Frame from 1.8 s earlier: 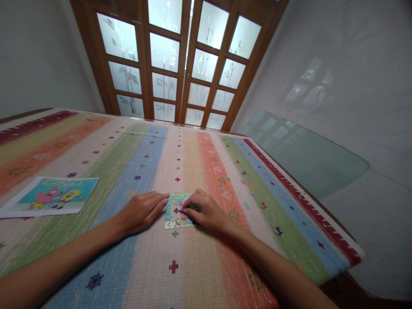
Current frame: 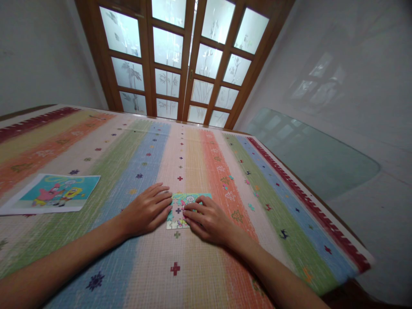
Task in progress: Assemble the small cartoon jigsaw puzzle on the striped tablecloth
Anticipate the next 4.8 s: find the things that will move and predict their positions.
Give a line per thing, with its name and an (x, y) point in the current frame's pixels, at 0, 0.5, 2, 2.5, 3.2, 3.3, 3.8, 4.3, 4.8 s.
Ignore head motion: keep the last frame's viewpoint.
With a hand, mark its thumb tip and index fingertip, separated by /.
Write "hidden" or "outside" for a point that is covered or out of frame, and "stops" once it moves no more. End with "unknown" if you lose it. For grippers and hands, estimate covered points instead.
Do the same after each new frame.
pink and teal jigsaw piece: hidden hidden (226, 187) (226, 191) (193, 209) (194, 208) (194, 215) (193, 213) (191, 210)
left hand: (169, 207)/(175, 204) (169, 206)/(174, 204) (168, 218)/(182, 198) (168, 222)/(181, 200) stops
right hand: (188, 220)/(182, 218) (186, 219)/(181, 220) (226, 190)/(223, 188) (225, 192)/(228, 193) (195, 210)/(193, 212) (196, 210)/(192, 210) (195, 220)/(193, 218) (193, 217)/(194, 218) (196, 215)/(191, 215)

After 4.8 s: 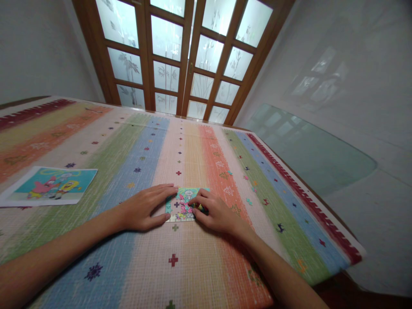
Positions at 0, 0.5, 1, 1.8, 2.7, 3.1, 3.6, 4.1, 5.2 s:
pink and teal jigsaw piece: (189, 204) (187, 203) (182, 203) stops
yellowish jigsaw piece: (254, 183) (254, 183) (254, 183) (254, 183) (254, 183) (254, 183) (254, 183) (254, 183) (247, 180)
right hand: (195, 209)/(189, 209) (188, 208)/(187, 204) (185, 210)/(179, 208) (183, 214)/(177, 212) (183, 215)/(175, 211) (183, 213)/(177, 206) (184, 213)/(176, 210) (193, 201)/(188, 196) (244, 180)/(242, 181)

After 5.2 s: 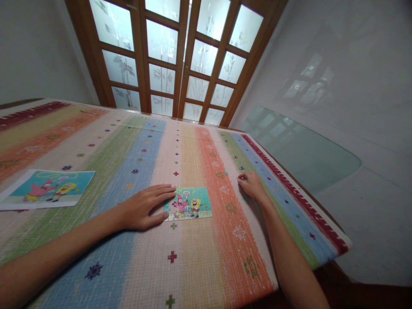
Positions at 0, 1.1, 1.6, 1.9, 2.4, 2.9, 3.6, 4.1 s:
yellowish jigsaw piece: (241, 179) (190, 201) (183, 205) (179, 206) (177, 211) stops
right hand: (239, 180)/(237, 180) (192, 203)/(187, 204) (184, 208)/(181, 209) (180, 209)/(178, 211) (180, 215)/(177, 216) (179, 219)/(174, 218) (178, 220)/(174, 220) (217, 186)/(216, 189)

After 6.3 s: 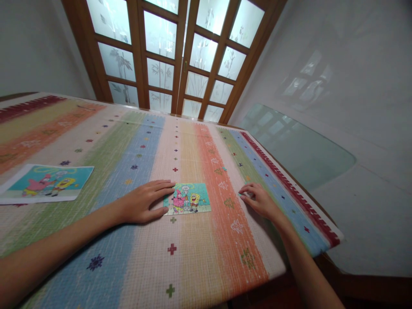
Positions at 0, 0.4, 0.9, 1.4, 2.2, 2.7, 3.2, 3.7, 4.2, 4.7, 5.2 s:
light turquoise jigsaw piece: (240, 195) (237, 193) (192, 198) (189, 193) (174, 193) stops
left hand: (165, 209)/(177, 193) (165, 209)/(177, 193) (165, 210)/(178, 192) (166, 209)/(177, 185) (166, 208)/(174, 185) (167, 208)/(175, 186) (167, 208)/(175, 185) (166, 208)/(175, 185) (167, 207)/(177, 185) (167, 207)/(176, 188) (167, 208)/(175, 190)
right hand: (242, 196)/(239, 196) (236, 195)/(238, 196) (195, 199)/(192, 203) (189, 196)/(189, 197) (176, 204)/(172, 201) (173, 207)/(170, 199) (171, 209)/(171, 200) (171, 207)/(170, 199) (171, 208)/(170, 198) (172, 208)/(169, 195) (226, 176)/(224, 176)

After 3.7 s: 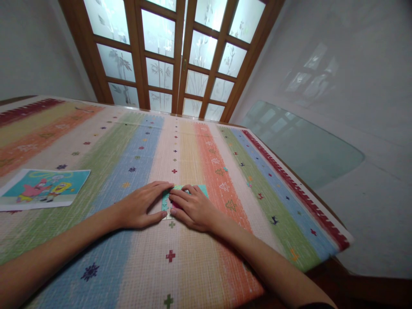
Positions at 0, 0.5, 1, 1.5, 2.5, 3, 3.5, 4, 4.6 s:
teal patterned jigsaw piece: (241, 173) (241, 173) (241, 173) (236, 175) (228, 177) (178, 198) (182, 199) (173, 201) (169, 202)
right hand: (169, 212)/(168, 202) (169, 212)/(169, 201) (171, 212)/(167, 199) (227, 176)/(225, 176) (226, 179)/(230, 180) (179, 202)/(178, 200) (184, 205)/(180, 207) (176, 214)/(173, 209) (171, 220)/(168, 211)

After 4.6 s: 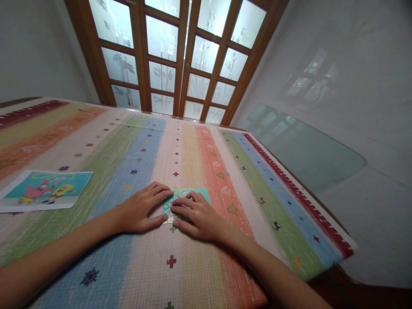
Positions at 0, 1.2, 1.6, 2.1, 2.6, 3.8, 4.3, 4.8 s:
teal jigsaw piece: (227, 173) (227, 173) (227, 173) (228, 174) (227, 175) (217, 182) (190, 198) (182, 205)
left hand: (167, 216)/(176, 199) (166, 214)/(173, 207) (167, 216)/(173, 207) (164, 215)/(175, 207) (165, 216)/(179, 207) stops
right hand: (173, 224)/(169, 214) (174, 219)/(170, 213) (198, 188)/(194, 187) (229, 176)/(227, 175) (228, 176)/(226, 174) (219, 179)/(219, 181) (194, 200)/(190, 201) (184, 210)/(181, 210)

